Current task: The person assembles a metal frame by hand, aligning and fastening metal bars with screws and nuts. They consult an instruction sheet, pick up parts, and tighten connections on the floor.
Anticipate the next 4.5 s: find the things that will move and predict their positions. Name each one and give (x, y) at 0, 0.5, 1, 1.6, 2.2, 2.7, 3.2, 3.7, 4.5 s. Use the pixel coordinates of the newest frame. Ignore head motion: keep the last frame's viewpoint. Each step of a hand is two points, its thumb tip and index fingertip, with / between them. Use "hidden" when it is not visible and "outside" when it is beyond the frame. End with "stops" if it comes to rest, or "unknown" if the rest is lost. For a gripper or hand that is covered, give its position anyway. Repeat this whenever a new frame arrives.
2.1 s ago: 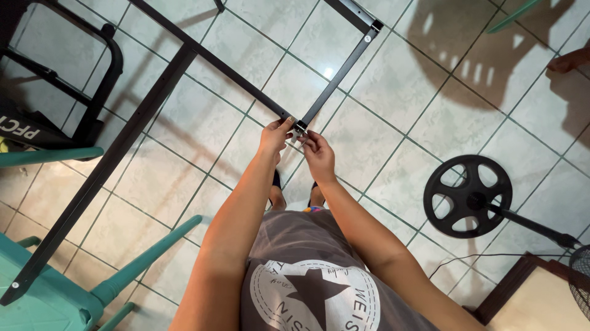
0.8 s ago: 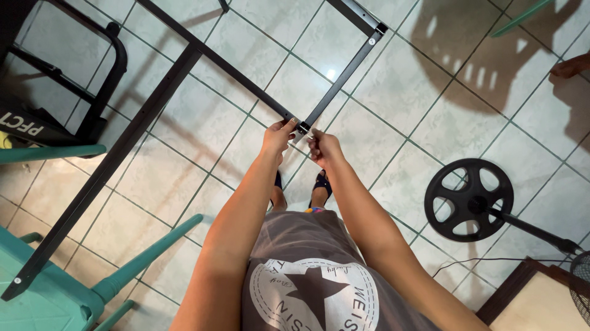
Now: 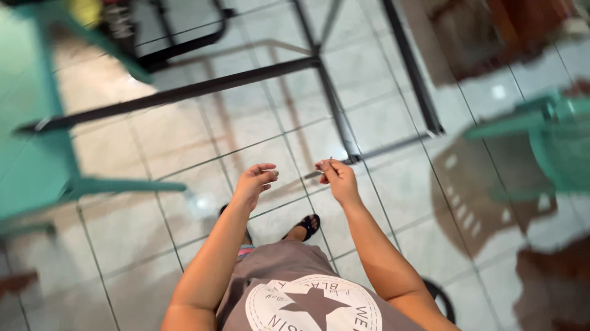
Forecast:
small silver screw: (330, 160) (109, 224) outside outside outside outside outside hidden hidden
left hand: (273, 174)/(273, 168) (66, 266)/(79, 273) outside outside outside outside outside outside outside
right hand: (323, 162)/(316, 166) (112, 226)/(115, 225) outside outside outside outside outside outside outside

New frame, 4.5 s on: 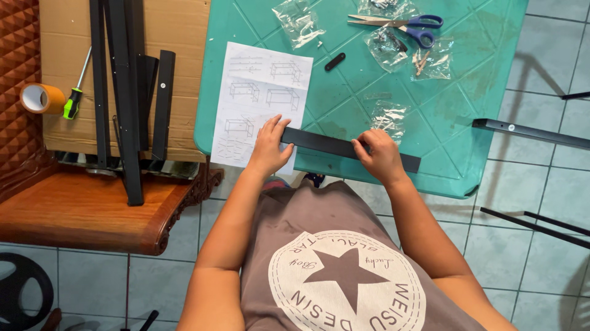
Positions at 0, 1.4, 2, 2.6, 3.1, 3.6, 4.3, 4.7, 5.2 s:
long black square metal tube: (121, 69) (121, 69) (121, 69) (121, 69) (121, 69) (121, 69) (96, 14) outside (266, 21)
small silver screw: hidden (306, 119) (302, 113) (259, 85) (150, 71) (98, 75) (133, 68) (159, 81) (191, 96)
left hand: (292, 145)/(289, 120) (225, 119)/(232, 73) (225, 120)/(233, 73) (199, 99)/(182, 63) (117, 139)/(106, 131) (118, 141)/(110, 138) (101, 109)/(87, 106) (159, 78)/(147, 59) (137, 72)/(129, 53)
right hand: (353, 142)/(359, 144) (282, 140)/(285, 118) (276, 131)/(282, 113) (247, 104)/(239, 95) (158, 92)/(144, 92) (108, 95)/(95, 96) (138, 89)/(126, 89) (209, 74)/(206, 66) (174, 75)/(185, 66)

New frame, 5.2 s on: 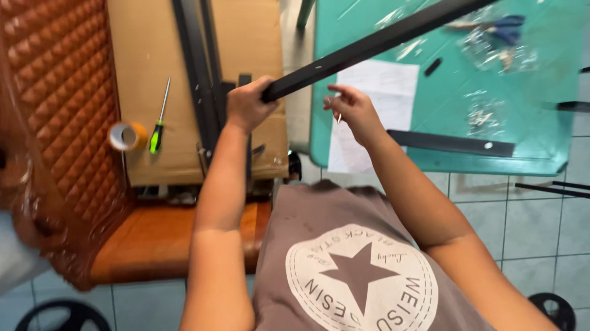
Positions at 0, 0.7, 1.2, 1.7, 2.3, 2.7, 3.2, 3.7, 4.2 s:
long black square metal tube: (387, 39) (399, 78) (399, 96) (420, 91) (493, 128) (544, 176) (568, 196) (547, 217) (493, 236)
small flat black bracket with two holes: (258, 150) (260, 149) (261, 139) (263, 129) (349, 106) (391, 108) (402, 108) (410, 109) (410, 109)
left hand: (276, 101)/(274, 84) (254, 151)/(251, 144) (259, 154)/(259, 150) (264, 130)/(263, 128) (340, 112)/(345, 104) (384, 110)/(386, 107) (395, 106)/(400, 99) (484, 175)/(511, 168) (550, 276)/(589, 270)
right hand: (328, 100)/(327, 90) (311, 97)/(311, 100) (330, 104)/(328, 106) (355, 103)/(353, 106) (431, 131)/(423, 135) (466, 163)/(457, 165) (494, 182)/(483, 183) (526, 208)/(511, 206) (524, 232)/(511, 232)

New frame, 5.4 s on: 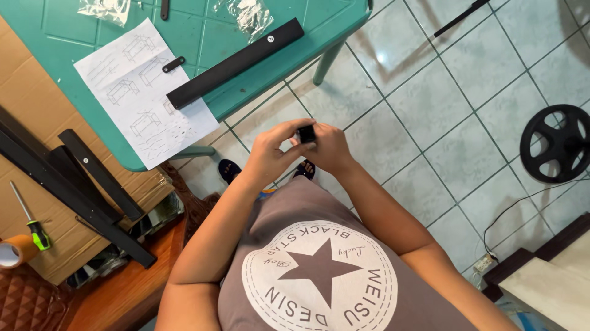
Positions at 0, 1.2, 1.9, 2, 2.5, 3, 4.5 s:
long black square metal tube: (305, 136) (337, 124) (342, 122) (337, 122) (314, 116) (260, 131) (193, 144)
left hand: (311, 147)/(312, 121) (340, 138)/(339, 111) (343, 112)/(343, 81) (338, 110)/(337, 81) (318, 108)/(313, 80) (261, 133)/(253, 114) (191, 132)/(173, 119)
right hand: (292, 141)/(302, 137) (330, 141)/(325, 121) (351, 126)/(347, 106) (349, 124)/(346, 105) (321, 124)/(319, 94) (286, 128)/(283, 115) (180, 81)/(179, 76)

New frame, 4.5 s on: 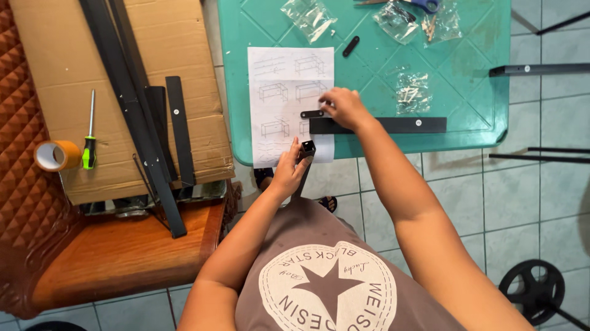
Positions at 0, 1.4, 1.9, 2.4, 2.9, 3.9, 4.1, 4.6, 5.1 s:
black metal frame assembly: (558, 69) (558, 69) (558, 69) (558, 69) (558, 69) (558, 69) outside outside outside
short black metal bar: (378, 125) (501, 214) (489, 135) (458, 120) (450, 122) stops
long black square metal tube: (303, 169) (436, 210) (483, 164) (513, 141) (577, 129) outside outside outside outside
left hand: (310, 159)/(298, 138) (452, 202)/(457, 188) (489, 158)/(499, 142) (518, 134)/(525, 117) (585, 117)/(582, 102) outside outside outside outside
right hand: (321, 110)/(322, 105) (481, 211)/(501, 194) (475, 142)/(478, 123) (463, 119)/(459, 103) (580, 89)/(571, 99) outside outside outside outside

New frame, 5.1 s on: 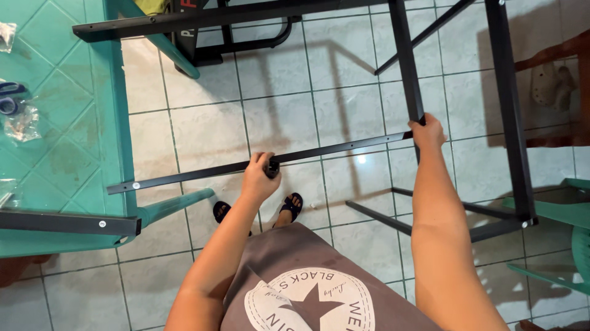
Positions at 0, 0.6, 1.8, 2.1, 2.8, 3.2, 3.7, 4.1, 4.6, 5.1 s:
black metal frame assembly: (416, 132) (420, 122) (396, 133) (354, 148) (305, 167) (314, 166) (318, 165) (310, 166) (315, 166) (316, 168)
long black square metal tube: (271, 170) (271, 169) (165, 223) (155, 235) (159, 226) (169, 233) (175, 227) (158, 230) (154, 228) (153, 227)
left hand: (278, 172)/(273, 154) (275, 170)/(270, 147) (174, 211)/(166, 198) (171, 224)/(160, 226) (168, 225)/(141, 203) (179, 233)/(171, 224) (178, 234)/(176, 219) (163, 237)/(162, 219) (156, 235)/(163, 220) (159, 235)/(155, 216)
right hand: (409, 123)/(417, 122) (413, 112)/(421, 114) (245, 161)/(248, 161) (189, 172)/(193, 170) (193, 185)/(198, 185) (208, 194)/(211, 195) (225, 202)/(227, 203) stops

